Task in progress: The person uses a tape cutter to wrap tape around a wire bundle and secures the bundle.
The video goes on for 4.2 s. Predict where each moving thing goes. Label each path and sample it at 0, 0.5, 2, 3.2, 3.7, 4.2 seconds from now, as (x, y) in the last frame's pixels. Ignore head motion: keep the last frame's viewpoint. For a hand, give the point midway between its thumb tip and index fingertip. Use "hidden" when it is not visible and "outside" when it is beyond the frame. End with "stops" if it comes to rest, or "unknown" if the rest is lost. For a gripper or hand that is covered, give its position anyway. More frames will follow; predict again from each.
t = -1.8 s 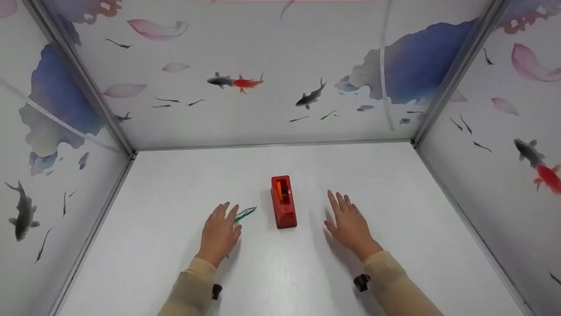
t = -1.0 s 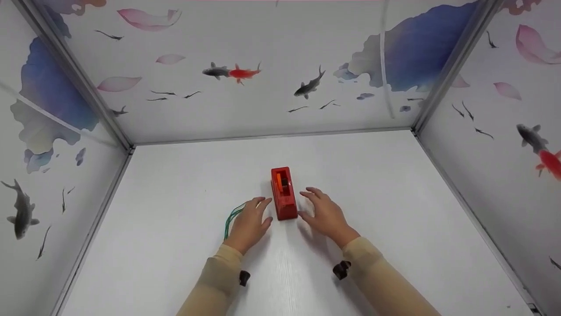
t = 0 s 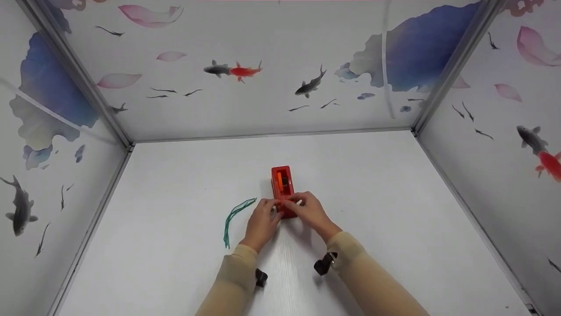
left hand: (287, 208) (287, 206) (287, 208) (286, 209) (269, 208) (234, 218)
right hand: (289, 202) (288, 200) (295, 209) (297, 219) stops

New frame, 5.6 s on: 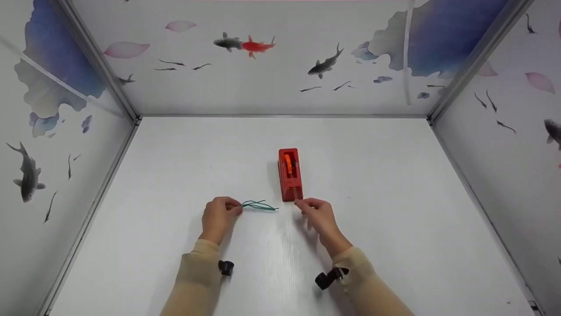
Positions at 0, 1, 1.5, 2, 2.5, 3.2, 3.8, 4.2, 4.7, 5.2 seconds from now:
green wire bundle: (245, 205) (296, 195) (298, 194) (298, 195) (295, 194) stops
left hand: (246, 207) (298, 197) (296, 195) (296, 195) (296, 194) (294, 197) (292, 196) stops
right hand: (300, 204) (303, 204) (300, 212) (305, 191) (299, 199) (302, 198) stops

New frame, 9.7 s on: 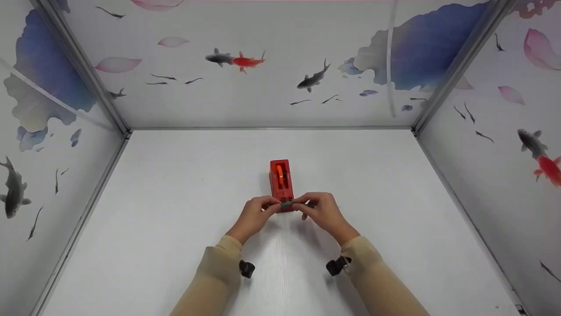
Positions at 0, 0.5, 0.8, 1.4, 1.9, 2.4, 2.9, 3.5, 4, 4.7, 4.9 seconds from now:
right hand: (296, 206) (296, 204) (296, 204) (296, 209) (296, 211) (297, 213) (296, 213) (295, 218) (296, 217) (295, 212) (295, 211)

